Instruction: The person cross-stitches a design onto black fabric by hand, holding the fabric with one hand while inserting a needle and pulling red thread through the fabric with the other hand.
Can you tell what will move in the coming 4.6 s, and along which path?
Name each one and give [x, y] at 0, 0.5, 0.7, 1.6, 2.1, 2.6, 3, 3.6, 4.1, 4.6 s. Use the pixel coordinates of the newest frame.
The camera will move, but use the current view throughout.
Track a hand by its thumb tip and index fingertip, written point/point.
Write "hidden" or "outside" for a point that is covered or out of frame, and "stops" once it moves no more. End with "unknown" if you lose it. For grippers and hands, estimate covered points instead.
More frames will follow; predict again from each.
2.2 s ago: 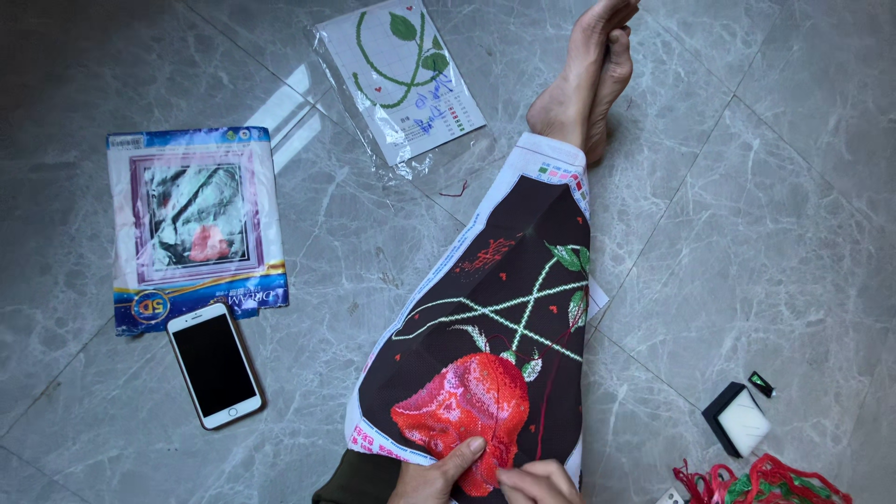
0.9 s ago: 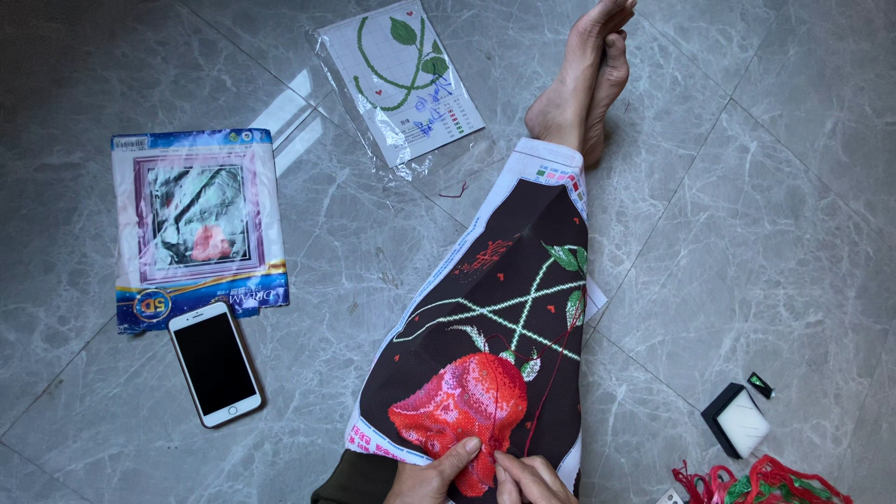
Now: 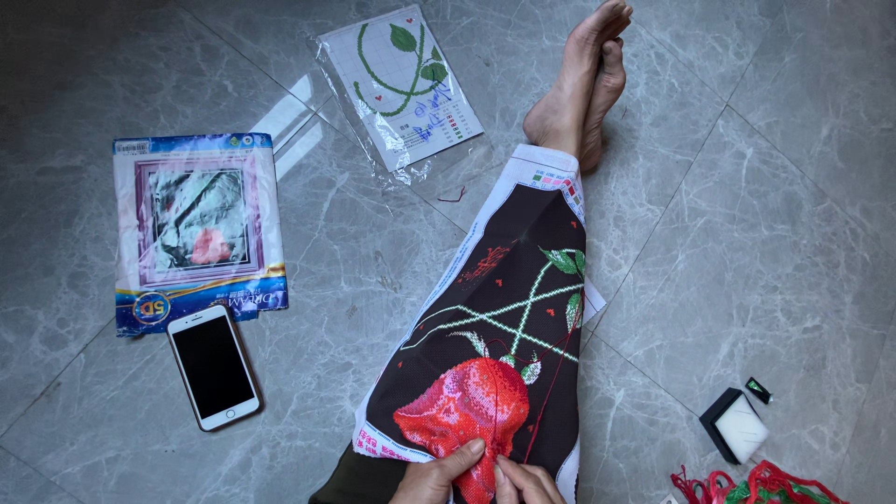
needle with red thread: [494, 452] [497, 452] [498, 453] [501, 455] [500, 457] [498, 456] [494, 457] [482, 434] [570, 234] [742, 200]
left hand: [480, 443]/[478, 420] [484, 444]/[480, 426] [486, 445]/[482, 435] [489, 450]/[483, 430] [487, 450]/[481, 429] [486, 450]/[480, 427] [485, 453]/[479, 431] [480, 442]/[469, 414] [449, 419]/[449, 390] [445, 417]/[442, 384]
right hand: [500, 463]/[498, 457] [500, 465]/[498, 455] [500, 465]/[499, 455] [501, 468]/[501, 456] [503, 469]/[501, 461] [502, 472]/[498, 458] [495, 460]/[502, 466] [482, 436]/[487, 435] [611, 141]/[594, 177] [701, 216]/[699, 230]

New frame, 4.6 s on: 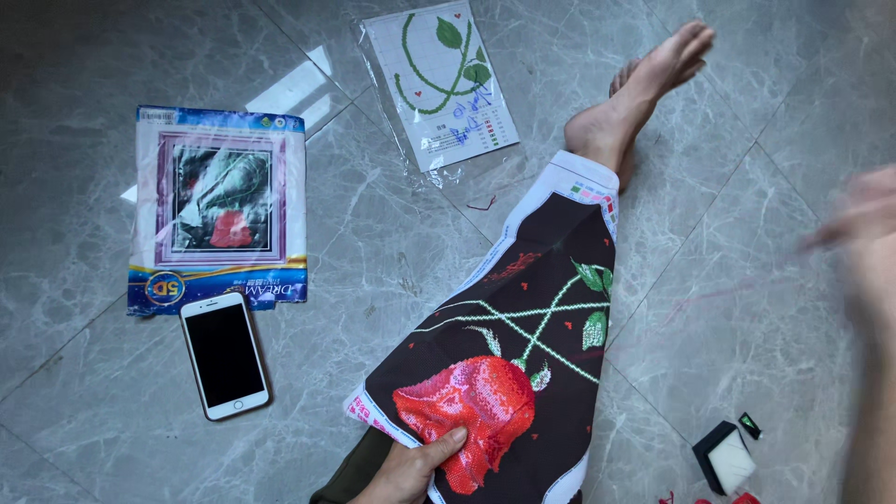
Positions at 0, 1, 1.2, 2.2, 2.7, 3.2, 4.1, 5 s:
needle with red thread: [795, 252] [508, 370] [483, 414] [496, 431] [499, 395] [497, 376] [519, 446] [542, 453]
left hand: [464, 428]/[459, 392] [471, 455]/[467, 408] [472, 454]/[469, 404] [469, 454]/[464, 407] [482, 459]/[475, 407] [481, 459]/[477, 409] [481, 458]/[476, 411] [476, 442]/[467, 401]
right hand: [749, 261]/[746, 275] [522, 382]/[508, 372] [507, 429]/[480, 414] [497, 432]/[499, 431] [504, 393]/[503, 395] [504, 370]/[504, 374] [521, 446]/[523, 448] [549, 455]/[551, 447]

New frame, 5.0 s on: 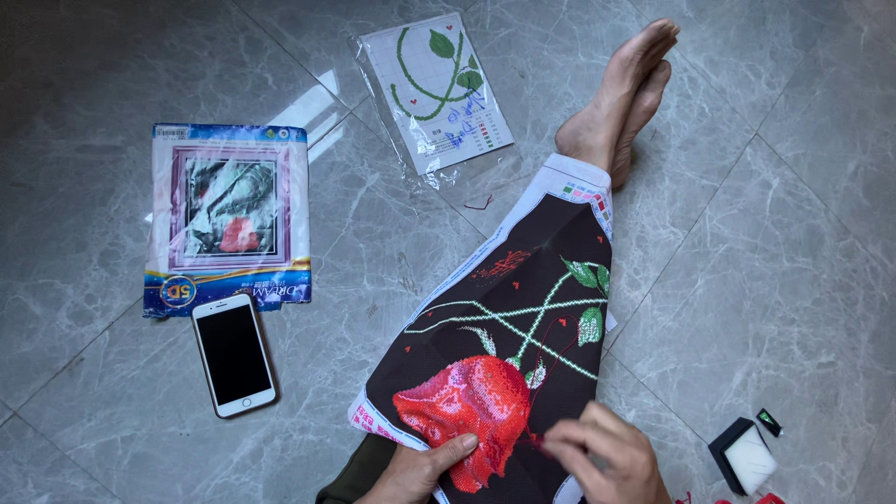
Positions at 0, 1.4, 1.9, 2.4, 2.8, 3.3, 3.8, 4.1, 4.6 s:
needle with red thread: [538, 442] [495, 447] [494, 448] [490, 448] [489, 447] [496, 449] stops
left hand: [475, 436]/[467, 397] [482, 447]/[476, 411] [482, 448]/[476, 410] [482, 449]/[477, 418] [482, 450]/[480, 426] [485, 443]/[475, 414] [491, 446]/[491, 426] [491, 446]/[491, 419] [489, 448]/[489, 412]
right hand: [546, 444]/[547, 435] [501, 462]/[495, 448] [502, 460]/[493, 452] [500, 459]/[492, 450] [497, 455]/[491, 447] [502, 460]/[495, 453] [507, 466]/[502, 454] stops

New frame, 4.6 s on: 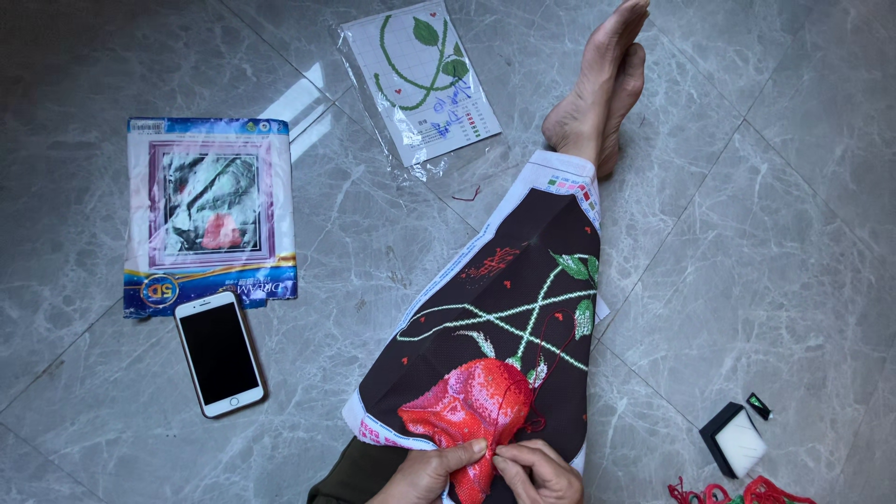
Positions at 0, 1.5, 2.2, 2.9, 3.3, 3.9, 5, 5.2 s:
needle with red thread: [494, 447] [496, 448] [495, 450] [536, 379] [510, 393] [481, 408] [477, 481] [514, 338]
left hand: [483, 442]/[482, 405] [485, 443]/[480, 407] [488, 445]/[482, 410] [472, 428]/[463, 393] [459, 412]/[448, 384] stops
right hand: [495, 459]/[499, 448] [508, 464]/[500, 450] [490, 458]/[504, 447] [578, 313]/[573, 318] unknown

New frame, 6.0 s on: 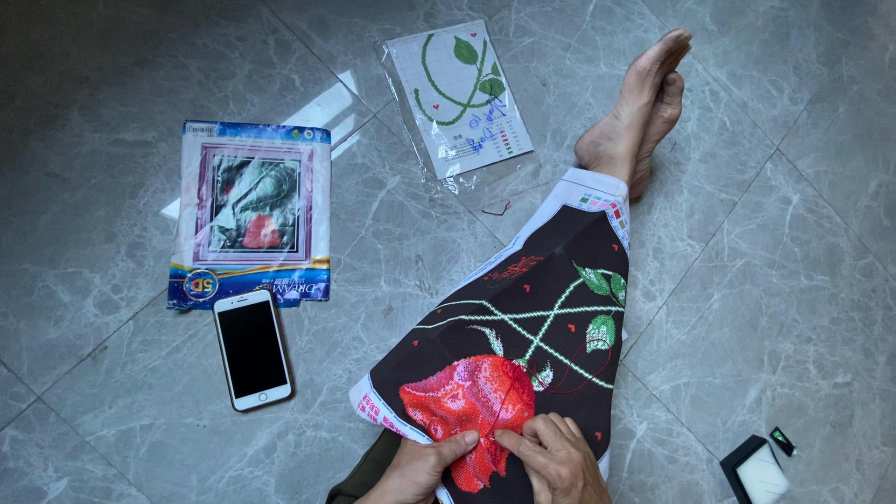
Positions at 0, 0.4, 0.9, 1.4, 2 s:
right hand: [517, 445]/[496, 433] [516, 444]/[495, 432] [503, 444]/[494, 427] [502, 431]/[503, 434] [501, 423]/[494, 431]

